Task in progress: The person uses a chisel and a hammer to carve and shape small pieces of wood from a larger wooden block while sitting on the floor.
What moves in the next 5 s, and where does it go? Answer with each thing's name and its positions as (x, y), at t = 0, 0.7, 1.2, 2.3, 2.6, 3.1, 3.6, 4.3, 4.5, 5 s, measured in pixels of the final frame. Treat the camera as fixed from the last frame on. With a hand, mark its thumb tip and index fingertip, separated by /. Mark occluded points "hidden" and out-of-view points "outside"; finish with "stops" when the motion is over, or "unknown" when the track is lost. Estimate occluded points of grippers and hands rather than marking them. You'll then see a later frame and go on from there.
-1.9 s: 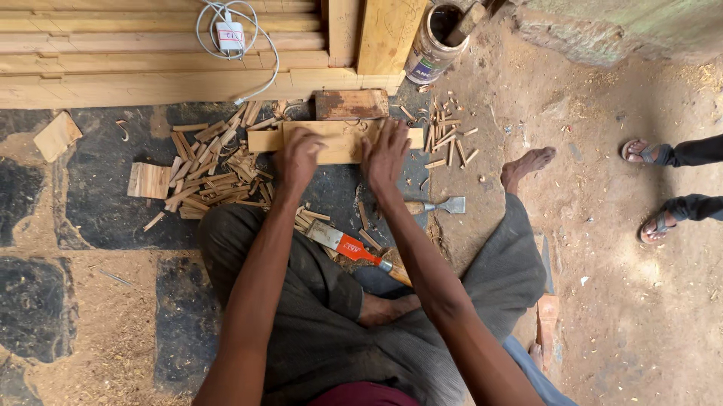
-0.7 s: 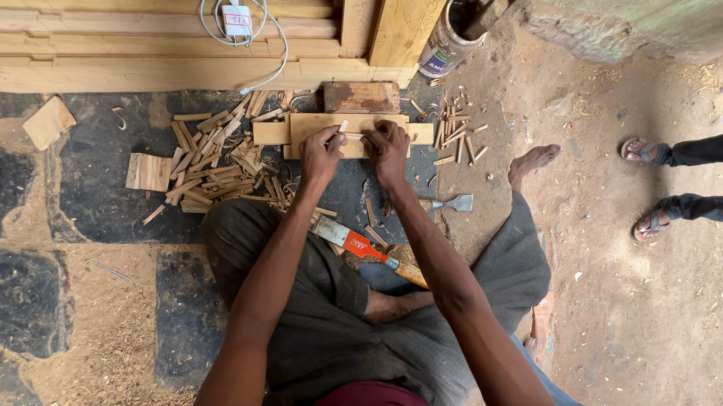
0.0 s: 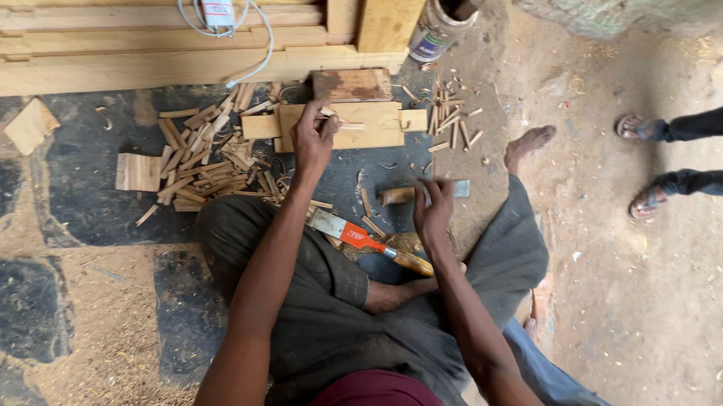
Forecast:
grey steel chisel with wooden handle: (418, 193) (418, 193) (438, 198) (392, 188) (397, 190) (420, 194) (417, 185) (407, 214) stops
thin tan wooden peg: (329, 113) (345, 110) (345, 113) (346, 108) (346, 108) (345, 110) (345, 119) stops
left hand: (335, 119)/(332, 105) (347, 131)/(355, 123) (356, 129)/(349, 109) (363, 142)/(354, 111) (362, 150)/(352, 111) (361, 137)/(351, 107) (334, 106)/(324, 78) (300, 96)/(288, 82) (224, 114)/(222, 114) (217, 137)/(210, 129)
right hand: (415, 188)/(419, 178) (391, 218)/(412, 199) (416, 202)/(432, 193) (391, 226)/(406, 193) (394, 227)/(409, 196) (408, 217)/(429, 202) (407, 187)/(421, 173) (384, 104)/(382, 87) stops

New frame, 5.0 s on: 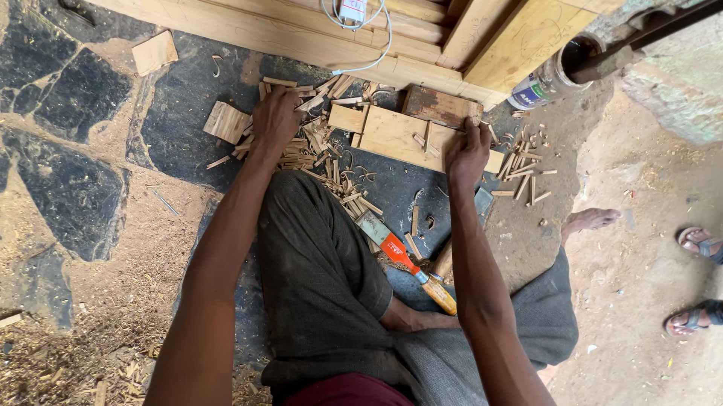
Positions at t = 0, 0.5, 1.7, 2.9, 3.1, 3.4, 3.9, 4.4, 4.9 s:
grey steel chisel with wooden handle: (450, 250) (450, 250) (450, 250) (463, 231) (459, 231) (470, 234) (455, 209) (430, 195) (464, 231)
whitish wooden strip: hidden (311, 90) hidden (448, 91) stops
left hand: (298, 113)/(295, 104) (297, 94)/(297, 88) (430, 116)/(435, 96) (419, 157)/(426, 135) (420, 151)/(425, 133) (425, 152)/(427, 135) (430, 156)/(435, 138) (420, 154)/(415, 110) (428, 155)/(408, 107)
right hand: (467, 133)/(469, 119) (459, 139)/(465, 119) (452, 130)/(461, 119) (438, 246)/(469, 241) (429, 255)/(458, 245) (448, 260)/(464, 248) (432, 244)/(450, 229) (416, 226)/(434, 210) (452, 260)/(470, 246)

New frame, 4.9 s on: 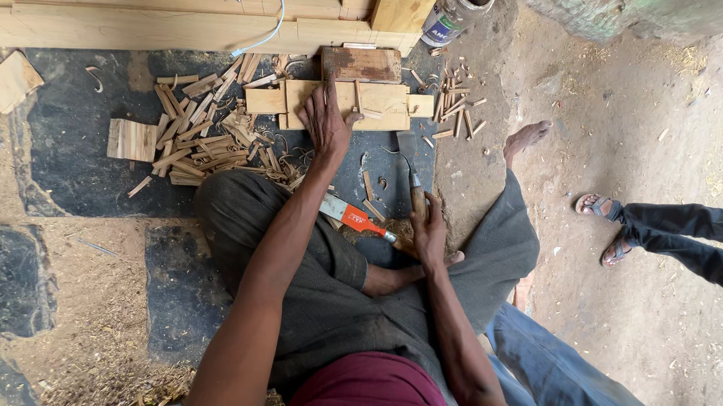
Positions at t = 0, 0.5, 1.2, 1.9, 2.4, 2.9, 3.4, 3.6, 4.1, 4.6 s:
wide orange chisel: (372, 227) (372, 225) (423, 194) (383, 180) (381, 176) (378, 163) (373, 163) (377, 174) (372, 147) (406, 170)
thin tan wooden peg: (358, 96) (356, 91) (354, 95) (357, 95) (355, 95) (356, 89) (355, 88) (355, 90) (356, 76) (354, 88)
left hand: (361, 117)/(326, 72) (362, 114)/(366, 99) (362, 114)/(331, 69) (353, 115)/(322, 67) (338, 112)/(320, 66) (339, 111)/(320, 65) (332, 108)/(321, 65) (332, 108)/(320, 63) (335, 106)/(321, 62) (359, 104)/(361, 91)
right hand: (413, 211)/(425, 193) (392, 242)/(392, 226) (410, 252)/(432, 222) (390, 229)/(394, 210) (387, 228)/(391, 206) (385, 209)/(390, 193) (378, 212)/(382, 194) (380, 208)/(384, 195) (377, 199)/(380, 184) (396, 217)/(414, 192)

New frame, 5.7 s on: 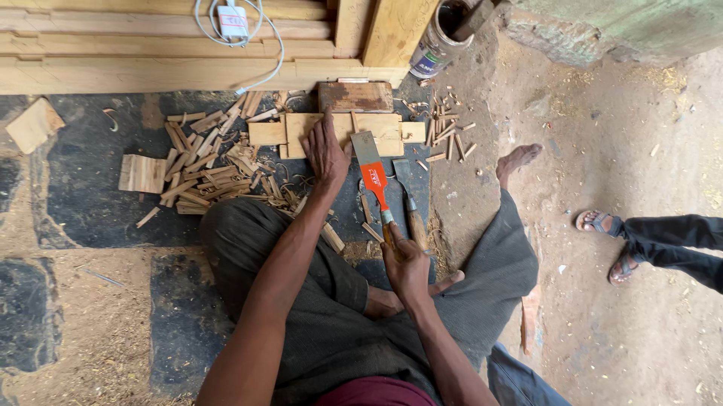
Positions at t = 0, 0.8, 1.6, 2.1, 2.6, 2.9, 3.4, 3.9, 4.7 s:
wide orange chisel: (381, 195) (373, 184) (368, 174) (399, 189) (394, 194) (397, 190) (379, 191) (377, 191) (374, 217)
thin tan wooden peg: (355, 123) (352, 118) (348, 107) (349, 120) (353, 117) (357, 118) (359, 121) (360, 120) (411, 123)
left hand: (352, 145)/(325, 105) (349, 142)/(323, 103) (344, 140)/(323, 101) (352, 138)/(350, 119) (345, 143)/(363, 128) (351, 142)/(364, 132) (355, 141)/(332, 104) (350, 138)/(336, 103) (414, 129)/(406, 127)
right hand: (386, 247)/(394, 229) (379, 237)/(388, 216) (370, 221)/(376, 201) (393, 238)/(406, 216) (390, 243)/(405, 221) (394, 245)/(409, 219) (388, 241)/(394, 223) (382, 228)/(388, 213) (385, 264)/(391, 247)

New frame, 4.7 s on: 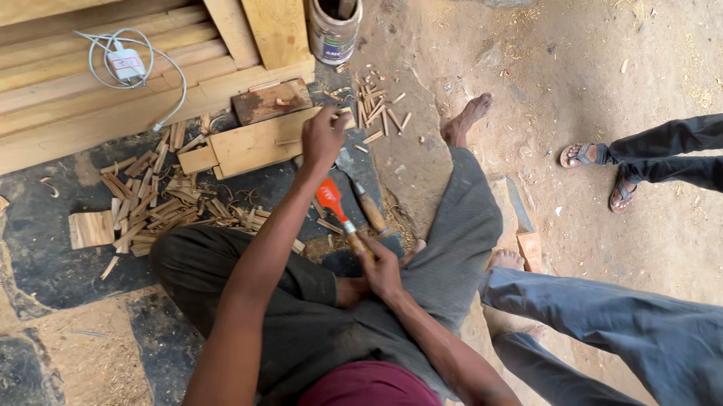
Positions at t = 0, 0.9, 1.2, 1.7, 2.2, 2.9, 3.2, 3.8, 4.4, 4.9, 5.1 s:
wide orange chisel: (338, 210) (317, 215) (318, 216) (323, 213) (331, 212) (330, 211) (329, 209) (323, 213) (317, 211) (315, 211) (323, 209)
square-cut wooden peg: hidden hidden hidden hidden (124, 180) (128, 180) (148, 175) (220, 158) (229, 174) (267, 143) (267, 140)
left hand: (347, 115)/(340, 116) outside outside (214, 196)/(216, 193) (153, 202)/(144, 189) (135, 195)/(136, 185) (146, 191)/(150, 179) (205, 174)/(208, 163) (201, 167)/(219, 165) (267, 157)/(267, 149) (269, 152)/(268, 136)
right hand: (359, 252)/(362, 234) (347, 248)/(344, 235) (348, 247)/(347, 235) (349, 250)/(354, 226) (355, 248)/(358, 226) (355, 246)/(354, 227) (354, 244)/(354, 226) (347, 246)/(350, 225) (341, 245)/(343, 224) (340, 243)/(342, 223) (349, 241)/(351, 221)

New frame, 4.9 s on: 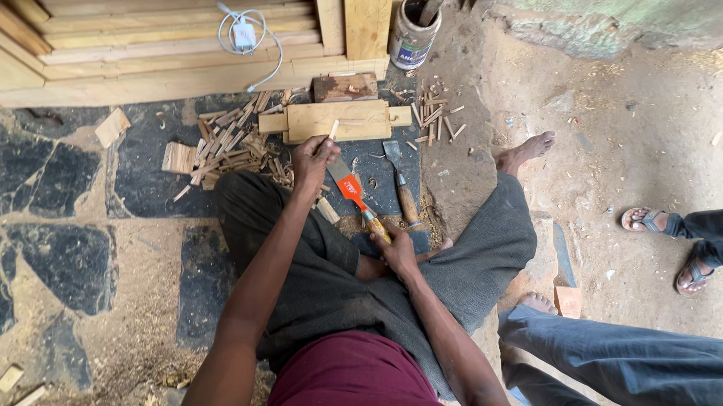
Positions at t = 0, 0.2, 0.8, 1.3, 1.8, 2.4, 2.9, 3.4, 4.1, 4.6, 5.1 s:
wide orange chisel: (359, 202) (367, 201) (414, 180) (383, 172) (381, 177) (381, 179) (398, 177) (399, 190) (399, 188) (401, 186) (376, 172)
square-cut wooden peg: (333, 131) (334, 130) (359, 121) (365, 122) (368, 123) (366, 122) (364, 125) (348, 130) (347, 120) (361, 123) (362, 119)
left hand: (331, 142)/(332, 136) (333, 139)/(335, 126) (361, 139)/(363, 134) (368, 143)/(337, 114) (369, 145)/(334, 114) (366, 143)/(330, 112) (372, 139)/(336, 110) (341, 116)/(346, 117) (346, 127)/(349, 118) (360, 137)/(364, 134) (362, 145)/(334, 109)
right hand: (374, 236)/(381, 220) (383, 236)/(390, 220) (416, 229)/(428, 213) (388, 216)/(399, 199) (388, 219)/(398, 203) (387, 223)/(397, 208) (398, 223)/(408, 209) (398, 231)/(412, 217) (397, 230)/(411, 215) (400, 230)/(414, 216) (382, 215)/(390, 201)

